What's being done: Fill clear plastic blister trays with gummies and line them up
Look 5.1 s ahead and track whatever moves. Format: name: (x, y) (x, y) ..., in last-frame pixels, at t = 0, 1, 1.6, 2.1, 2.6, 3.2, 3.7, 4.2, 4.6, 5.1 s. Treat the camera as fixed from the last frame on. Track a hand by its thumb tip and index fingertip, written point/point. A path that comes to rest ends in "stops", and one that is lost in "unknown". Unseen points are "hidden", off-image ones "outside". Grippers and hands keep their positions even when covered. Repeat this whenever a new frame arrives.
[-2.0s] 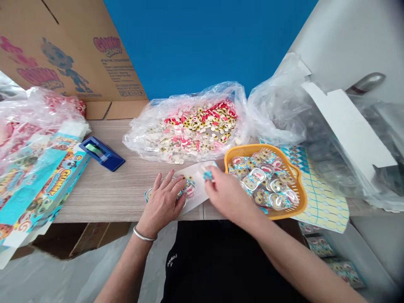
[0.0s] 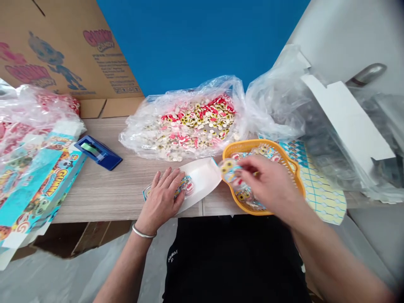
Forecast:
clear gummy blister pack: (231, 172) (183, 185) (183, 185) (183, 185) (183, 185) hidden hidden (183, 183) (184, 182) (188, 183)
left hand: (183, 191)/(185, 175) (183, 191)/(187, 171) (180, 190)/(190, 170) (180, 192)/(185, 171) (166, 198)/(167, 177) (160, 188)/(162, 178) (171, 191)/(166, 175) (164, 182)/(166, 174) (164, 180)/(164, 170) (224, 173)/(228, 165)
right hand: (239, 171)/(233, 168) (190, 200)/(194, 190) (200, 198)/(199, 195) (231, 211)/(226, 214) (231, 206)/(224, 207) (179, 205)/(173, 185) (178, 199)/(171, 182) (185, 196)/(179, 177) (195, 205)/(189, 184) (267, 154)/(269, 151)

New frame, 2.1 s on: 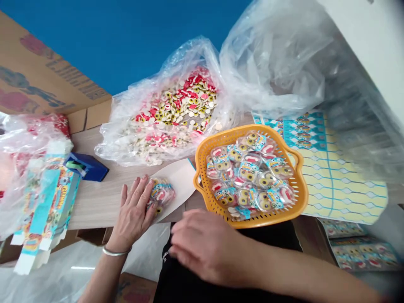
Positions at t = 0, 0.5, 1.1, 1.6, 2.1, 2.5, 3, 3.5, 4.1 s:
white cardboard tray: (166, 189) (166, 189) (168, 189) (168, 190) (167, 191) (156, 198) stops
clear gummy blister pack: (162, 193) (162, 193) hidden hidden (160, 191) (147, 198) (151, 199) (156, 200) hidden
clear gummy blister pack: hidden hidden hidden hidden hidden hidden (247, 145) (239, 148) (171, 180)
left hand: (156, 202)/(154, 181) (138, 212)/(132, 193) (134, 201)/(138, 189) (145, 203)/(140, 186) (138, 194)/(142, 183) (131, 195)/(133, 183) (188, 185)/(192, 175) (154, 194)/(155, 185) (155, 202)/(161, 186)
right hand: (176, 247)/(178, 244) (187, 231)/(182, 230) (154, 216)/(146, 196) (154, 209)/(145, 193) (159, 207)/(152, 187) (153, 227)/(148, 202) (255, 147)/(258, 141) (250, 151)/(249, 140) (177, 185)/(187, 171)

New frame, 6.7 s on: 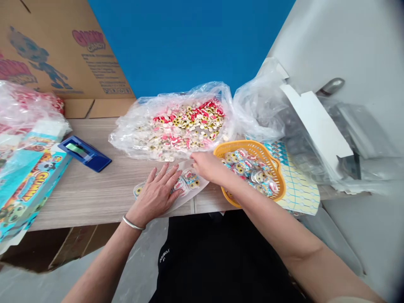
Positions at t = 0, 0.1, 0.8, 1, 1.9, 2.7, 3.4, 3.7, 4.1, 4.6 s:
clear gummy blister pack: hidden hidden (199, 171) (188, 177) (192, 178) hidden hidden hidden hidden hidden
clear gummy blister pack: hidden hidden hidden hidden (221, 165) (188, 174) (189, 177) stops
clear gummy blister pack: hidden hidden hidden hidden hidden hidden hidden hidden (234, 156) (197, 168)
left hand: (181, 190)/(182, 172) (181, 189)/(182, 172) (181, 189)/(182, 172) (180, 190)/(182, 172) (181, 189)/(182, 171) (180, 190)/(183, 171) (191, 189)/(190, 173) (192, 188)/(193, 168) (194, 188)/(195, 170) (174, 178)/(175, 160)
right hand: (195, 163)/(194, 163) (206, 161)/(205, 162) (204, 164)/(203, 164) (192, 172)/(189, 173) (223, 159)/(220, 156) (194, 166)/(192, 166) (197, 171)/(194, 168) (194, 173)/(191, 169) (244, 155)/(236, 154) (197, 169)/(202, 164)

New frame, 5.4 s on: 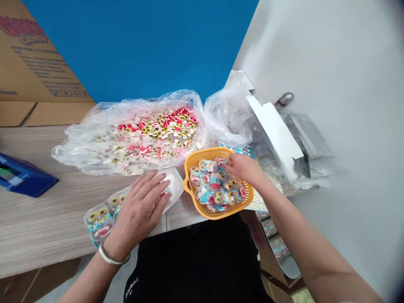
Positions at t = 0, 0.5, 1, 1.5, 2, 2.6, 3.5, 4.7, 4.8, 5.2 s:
clear gummy blister pack: (223, 163) (227, 165) (225, 167) (228, 167) (232, 165) (234, 164) (178, 165) (171, 180) (170, 181) (170, 184)
left hand: (165, 197)/(172, 184) (188, 190)/(191, 181) (224, 162)/(224, 160) (230, 164)/(225, 164) (230, 166)/(229, 159) (232, 171)/(234, 162) (191, 174)/(184, 158) (166, 204)/(165, 190) stops
right hand: (227, 164)/(231, 164) (232, 163)/(232, 165) (231, 172)/(230, 169) (233, 172)/(229, 166) (234, 171)/(234, 159) (240, 170)/(235, 157) (189, 180)/(182, 170) (168, 178)/(167, 169) (168, 179)/(167, 173) (168, 176)/(166, 175)

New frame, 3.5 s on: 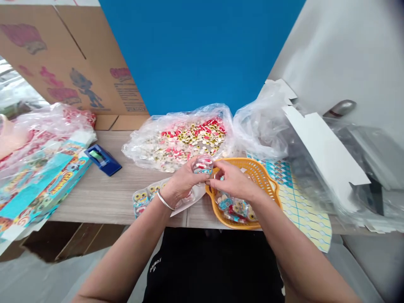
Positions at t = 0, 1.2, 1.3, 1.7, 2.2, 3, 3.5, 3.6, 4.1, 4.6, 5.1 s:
clear gummy blister pack: (203, 167) (195, 181) (195, 181) (194, 184) (193, 183) (195, 185) (193, 185) (193, 186) (194, 187) (196, 185) (196, 184)
left hand: (212, 176)/(208, 162) (189, 201)/(190, 188) (189, 200)/(190, 188) (189, 200)/(190, 188) (189, 200)/(190, 188) (190, 201)/(189, 188) (190, 202)/(188, 189) (190, 202)/(188, 188) (189, 200)/(188, 189) (189, 199)/(189, 189) (192, 198)/(193, 185)
right hand: (211, 182)/(206, 173) (193, 178)/(193, 171) (193, 179)/(193, 174) (193, 176)/(192, 176) (191, 179)/(193, 181) (189, 175)/(189, 174) (190, 181)/(189, 180) (190, 181)/(190, 180) (194, 189)/(191, 185) (195, 181)/(193, 185) (216, 188)/(213, 178)

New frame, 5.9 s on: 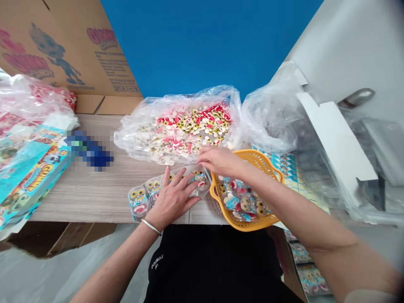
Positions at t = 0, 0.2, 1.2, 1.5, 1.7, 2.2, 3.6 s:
clear gummy blister pack: hidden hidden hidden (245, 196) (244, 194) (211, 173) (203, 179)
left hand: (198, 197)/(201, 184) (199, 196)/(202, 183) (201, 193)/(200, 182) (201, 192)/(201, 182) (202, 192)/(203, 181) (195, 196)/(195, 184) (206, 192)/(207, 184)
right hand: (205, 163)/(205, 166) (236, 165)/(233, 166) (201, 169)/(203, 170) (235, 176)/(235, 177) (252, 203)/(244, 199) (219, 164)/(215, 162) (243, 173)/(237, 170)

